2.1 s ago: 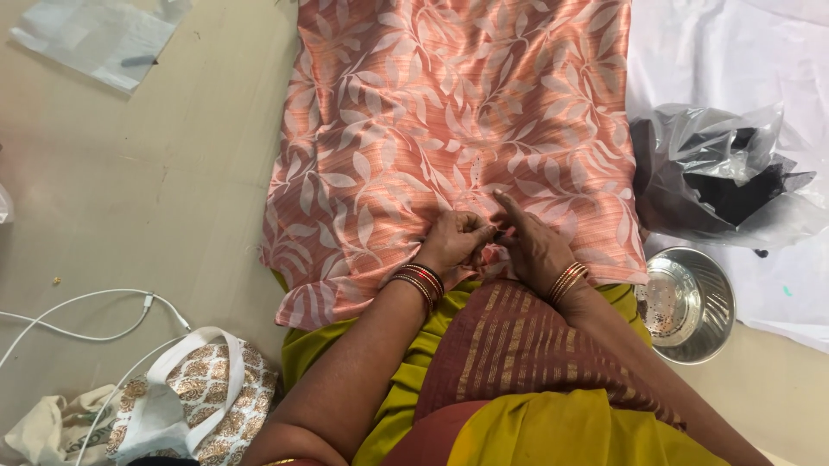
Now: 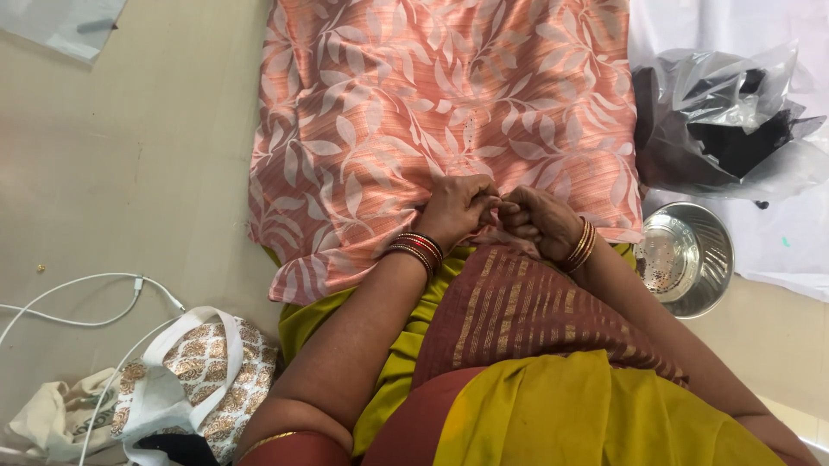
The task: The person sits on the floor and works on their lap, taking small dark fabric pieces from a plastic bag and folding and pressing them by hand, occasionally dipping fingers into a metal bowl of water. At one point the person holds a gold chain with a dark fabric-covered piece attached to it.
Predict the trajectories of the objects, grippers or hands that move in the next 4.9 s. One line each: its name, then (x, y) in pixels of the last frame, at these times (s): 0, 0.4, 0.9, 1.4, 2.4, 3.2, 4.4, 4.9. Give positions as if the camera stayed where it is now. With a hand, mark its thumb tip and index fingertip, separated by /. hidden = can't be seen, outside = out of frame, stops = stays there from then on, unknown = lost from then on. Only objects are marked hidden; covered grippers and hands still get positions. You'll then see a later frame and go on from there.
small tied black fabric bundle: (496, 207) (497, 210) (487, 202) (490, 208) (524, 220) (782, 261) hidden outside
left hand: (495, 200)/(496, 200) (499, 198)/(498, 197) (484, 188)/(484, 199) (491, 198)/(489, 202) (505, 223)/(508, 218) (422, 201)/(394, 176) (420, 192)/(407, 171) (429, 196)/(414, 176)
right hand: (508, 196)/(521, 209) (507, 190)/(521, 207) (497, 219)/(493, 183) (487, 211)/(498, 208) (513, 202)/(516, 220) (772, 261)/(752, 263) (824, 190)/(816, 182) (671, 181)/(690, 157)

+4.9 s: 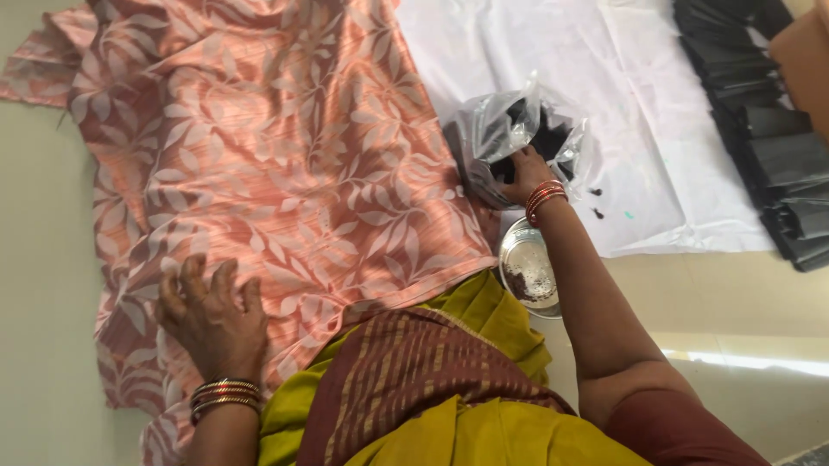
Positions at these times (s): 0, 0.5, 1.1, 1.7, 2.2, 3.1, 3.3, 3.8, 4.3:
sheer black fabric square: hidden (552, 156) (559, 161) (416, 233) (410, 237) (397, 256) (382, 255) (378, 243) (257, 251)
left hand: (255, 283)/(233, 269) (257, 278)/(235, 267) (260, 278)/(238, 264) (394, 260)/(373, 225) (377, 250)/(375, 240) (377, 253)/(371, 252) (370, 253)/(367, 251) (348, 249)/(343, 241) (259, 245)/(256, 244)
right hand: (500, 183)/(507, 158) (558, 155)/(555, 150) (571, 163)/(566, 155) (443, 219)/(419, 212) (406, 250)/(394, 242) (391, 273)/(382, 243) (404, 256)/(400, 241) (433, 223)/(433, 218) (436, 237)/(439, 227)

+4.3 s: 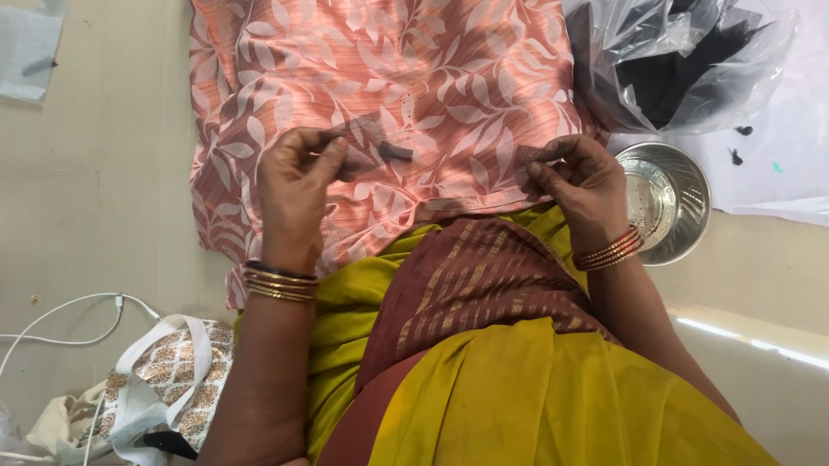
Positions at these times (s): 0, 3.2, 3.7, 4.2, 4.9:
sheer black fabric square: (339, 149) (389, 210) (390, 216) (394, 210) hidden
left hand: (342, 143)/(339, 140) (388, 194)/(386, 190) (390, 199)/(386, 196) (394, 193)/(391, 190) (595, 238)/(628, 253)

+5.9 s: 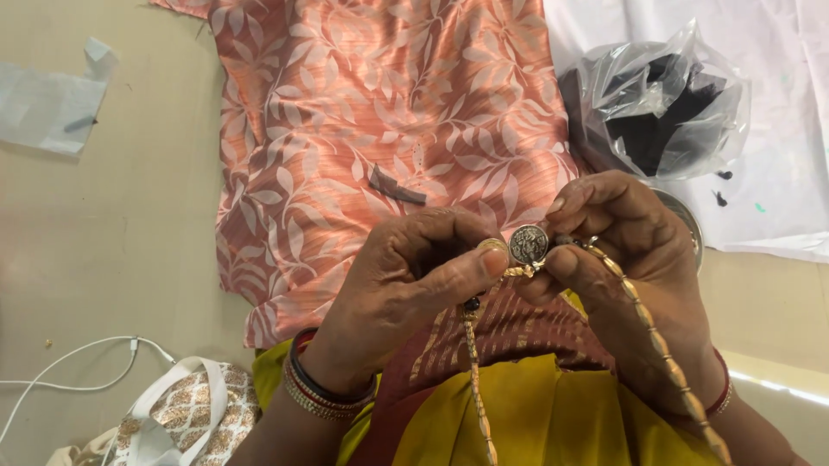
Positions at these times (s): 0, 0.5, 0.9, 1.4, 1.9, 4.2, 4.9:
left hand: (489, 254)/(504, 255) (505, 333)/(517, 270) (522, 337)/(522, 296) (495, 266)/(487, 258) (498, 279)/(472, 273) outside (478, 197)/(491, 179)
right hand: (556, 253)/(561, 218) (568, 244)/(566, 227) (571, 238)/(580, 222) (550, 310)/(564, 277) (566, 311)/(570, 287) unknown

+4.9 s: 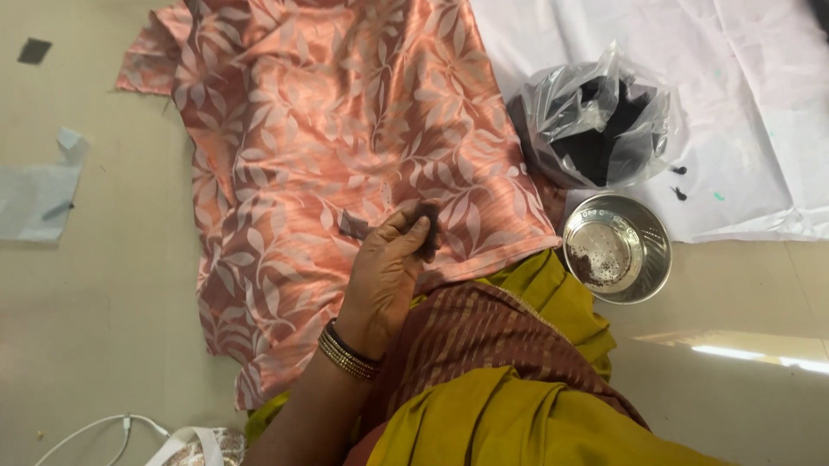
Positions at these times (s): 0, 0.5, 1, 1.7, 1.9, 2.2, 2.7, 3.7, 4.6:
sheer black fabric square: (425, 228) (427, 240) (429, 254) (396, 256) (396, 255) (398, 254) (404, 244) (399, 248) (408, 245)
left hand: (422, 224)/(432, 206) (428, 224)/(427, 223) (430, 251)/(424, 239) (405, 255)/(409, 253) (404, 254)/(409, 251) (405, 255)/(409, 249) (410, 253)/(417, 234) (409, 263)/(416, 239) (410, 260)/(420, 237)

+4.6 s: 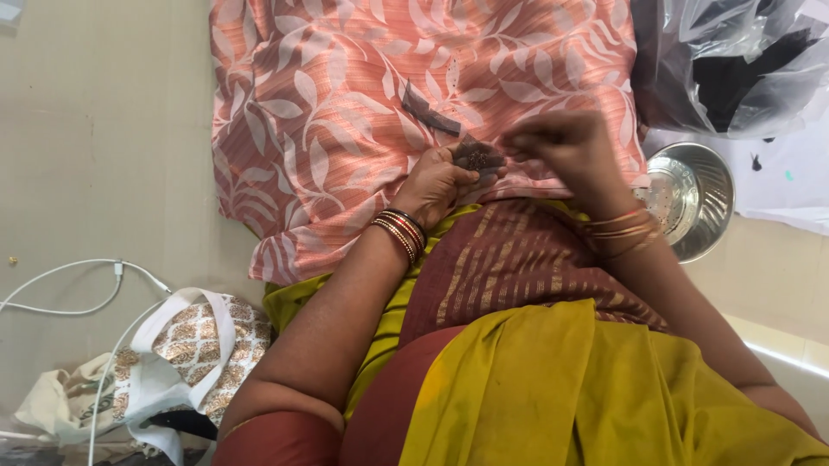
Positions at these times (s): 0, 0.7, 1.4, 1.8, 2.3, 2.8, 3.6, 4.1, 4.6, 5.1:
left hand: (476, 175)/(492, 152) (477, 175)/(492, 158) (480, 180)/(495, 153) (480, 182)/(497, 157) (484, 180)/(498, 160) (487, 180)/(501, 162) (485, 186)/(499, 163) (488, 177)/(499, 163) (478, 156)/(495, 158) (476, 155)/(492, 156)
right hand: (525, 138)/(514, 133) (695, 172)/(698, 164) (493, 168)/(486, 149) (488, 165)/(484, 151) (678, 159)/(671, 158) (697, 207)/(700, 198) (510, 169)/(511, 162) (510, 167)/(511, 160) (510, 181)/(506, 163) (508, 181)/(502, 168)

